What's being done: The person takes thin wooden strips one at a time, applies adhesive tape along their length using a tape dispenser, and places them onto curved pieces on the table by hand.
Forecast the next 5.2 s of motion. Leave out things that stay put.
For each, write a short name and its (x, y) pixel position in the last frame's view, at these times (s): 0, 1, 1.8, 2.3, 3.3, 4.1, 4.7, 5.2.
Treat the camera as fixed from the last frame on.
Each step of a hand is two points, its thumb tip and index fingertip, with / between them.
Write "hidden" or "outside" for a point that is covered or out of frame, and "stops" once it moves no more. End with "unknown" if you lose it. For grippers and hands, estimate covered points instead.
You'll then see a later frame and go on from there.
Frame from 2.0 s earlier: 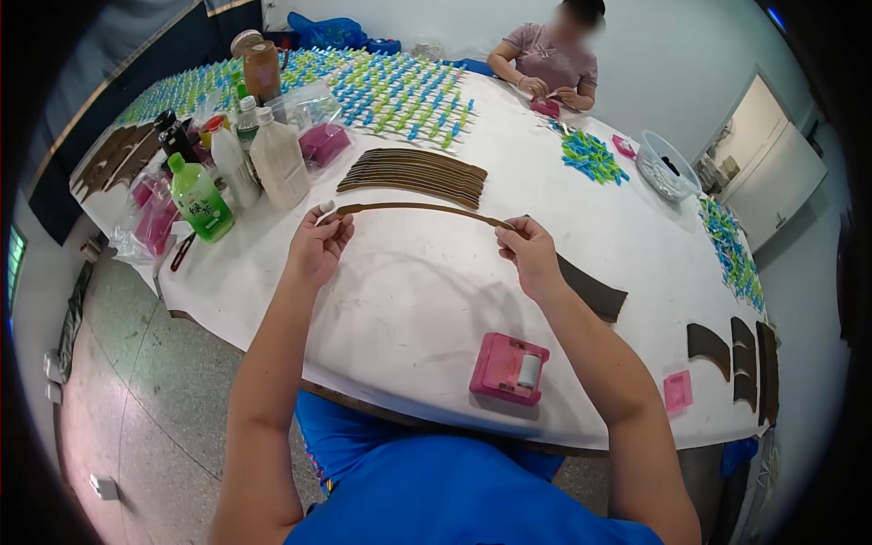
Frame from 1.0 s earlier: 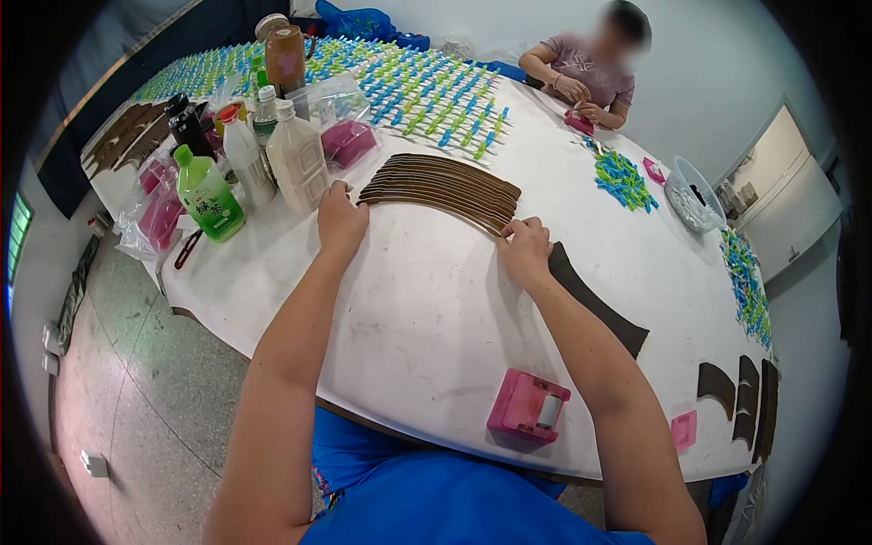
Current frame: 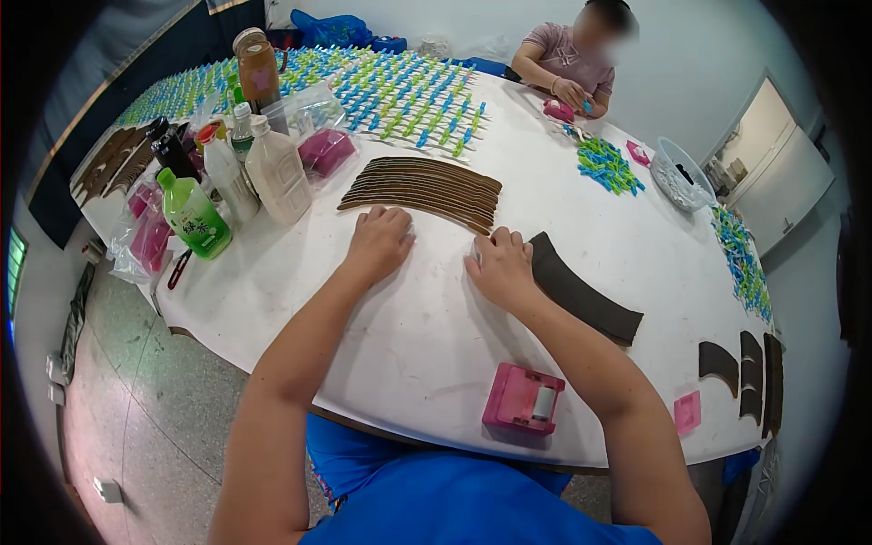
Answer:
thin brown strip: hidden hidden hidden hidden (569, 311) (567, 311) (528, 331) (528, 310)
left hand: (404, 236)/(401, 218) (420, 240)/(414, 222) (376, 238)/(357, 219) (372, 241)/(363, 228) (490, 329)/(489, 325) (501, 343)/(500, 340) (579, 364)/(580, 360) (554, 389)/(553, 389)
right hand: (471, 261)/(481, 245) (478, 266)/(497, 248) (614, 351)/(619, 339) (620, 346)/(624, 342) (620, 343)/(622, 342) (621, 344)/(620, 342) (611, 372)/(617, 367) (561, 400)/(565, 395)

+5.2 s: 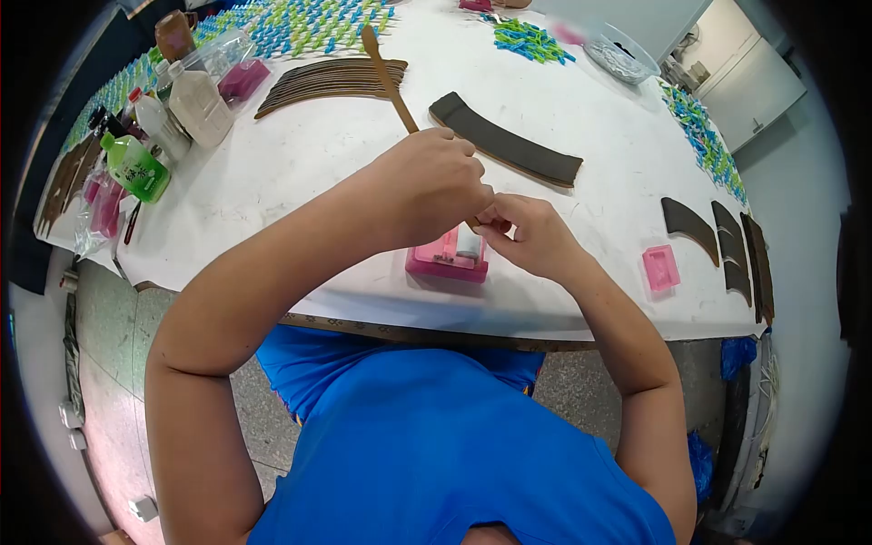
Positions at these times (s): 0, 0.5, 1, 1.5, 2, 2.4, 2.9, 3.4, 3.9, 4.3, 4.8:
thin brown strip: (417, 135) (429, 128) (391, 211) (426, 226) (516, 241) (589, 201) (518, 178) (397, 103) (332, 101) (322, 106) (321, 98)
left hand: (455, 201)/(456, 202) (460, 204)/(458, 209) (429, 231)/(444, 225) (444, 239)/(454, 229) (455, 237)/(465, 230) (483, 233)/(500, 221) (409, 179)/(416, 167) (294, 165)/(293, 155) (256, 134)/(251, 125) (259, 128)/(248, 117) (257, 123)/(251, 116)
right hand: (481, 227)/(483, 220) (473, 232)/(472, 222) (497, 240)/(484, 233) (529, 249)/(518, 243) (628, 269)/(623, 263) (692, 202)/(690, 190) (628, 223)/(626, 216) (508, 141)/(507, 122) (416, 98)/(420, 98) (392, 109)/(397, 104) (392, 107)/(395, 105)

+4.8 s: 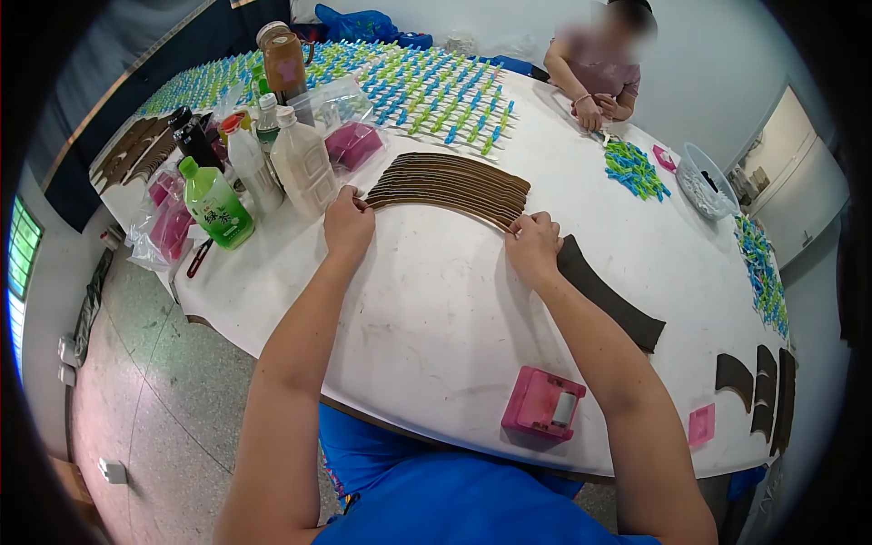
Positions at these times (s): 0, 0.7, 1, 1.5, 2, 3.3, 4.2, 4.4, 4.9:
thin brown strip: hidden hidden hidden hidden (594, 316) (557, 292) (511, 369) (513, 377) (559, 396)
left hand: (365, 208)/(360, 196) (364, 207)/(351, 194) (364, 207)/(351, 193) (364, 208)/(350, 191) (427, 251)/(421, 233) (582, 389)/(584, 389) (541, 403)/(555, 400) (545, 409)/(558, 404) (545, 411)/(556, 406)
right hand: (511, 237)/(513, 234) (508, 247)/(516, 238) (500, 264)/(514, 250) (564, 301)/(571, 288) (641, 359)/(644, 351) (591, 406)/(593, 400) (587, 413)/(581, 406) (592, 414)/(585, 409) (634, 426)/(631, 422)

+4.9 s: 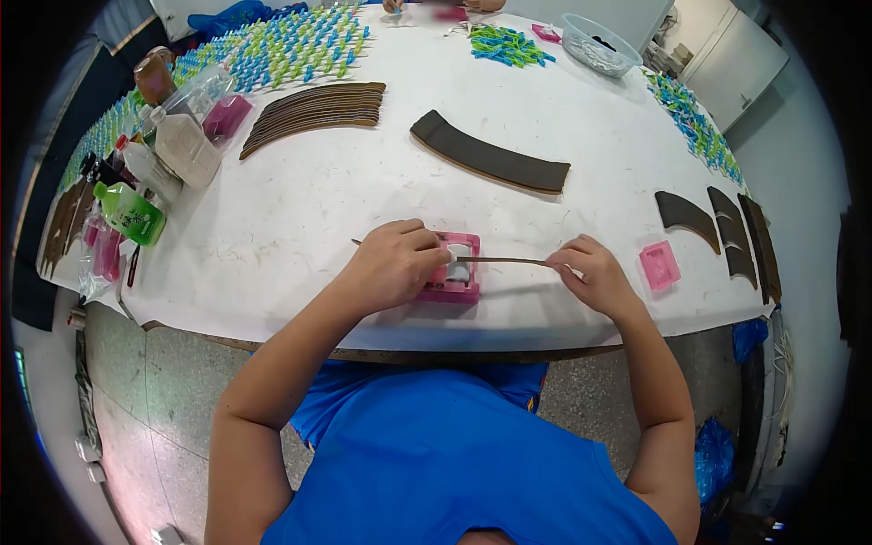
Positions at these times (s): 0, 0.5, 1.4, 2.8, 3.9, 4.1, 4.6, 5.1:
thin brown strip: (461, 259) (537, 260) (505, 195) (312, 125) (310, 143) (308, 140) (304, 134) (303, 135)
left hand: (432, 268)/(441, 260) (454, 271)/(463, 264) (386, 210)/(388, 195) (219, 200)/(215, 186) (243, 172)/(237, 163) (245, 171)/(239, 162) (243, 165)/(237, 161) (242, 164)/(229, 156)
right hand: (560, 270)/(552, 264) (626, 266)/(620, 262) (615, 239)/(614, 230) (421, 117)/(419, 108) (374, 140)/(378, 136) (373, 139)/(377, 135) (367, 136)/(371, 131) (367, 135)/(371, 131)

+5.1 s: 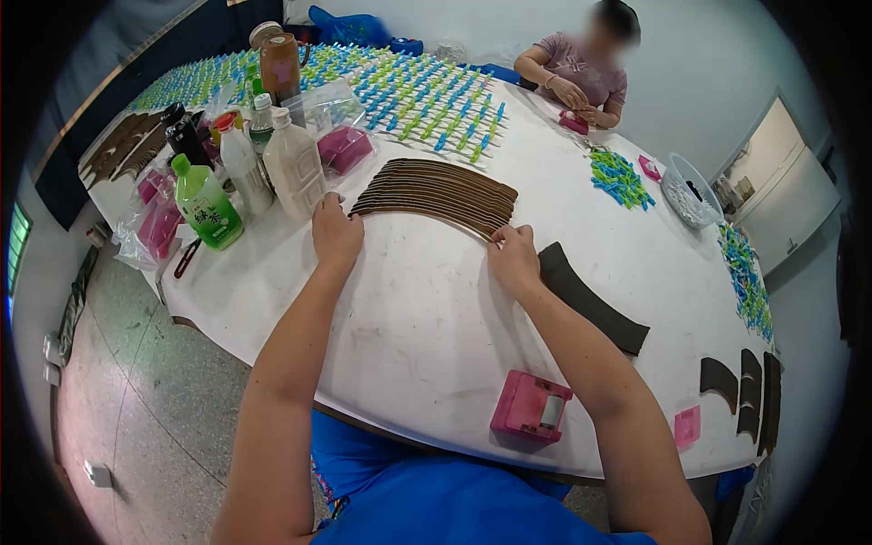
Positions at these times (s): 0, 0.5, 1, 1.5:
right hand: (493, 246)/(496, 241) (493, 244)/(507, 235) (505, 245)/(515, 230) (616, 343)/(622, 346)

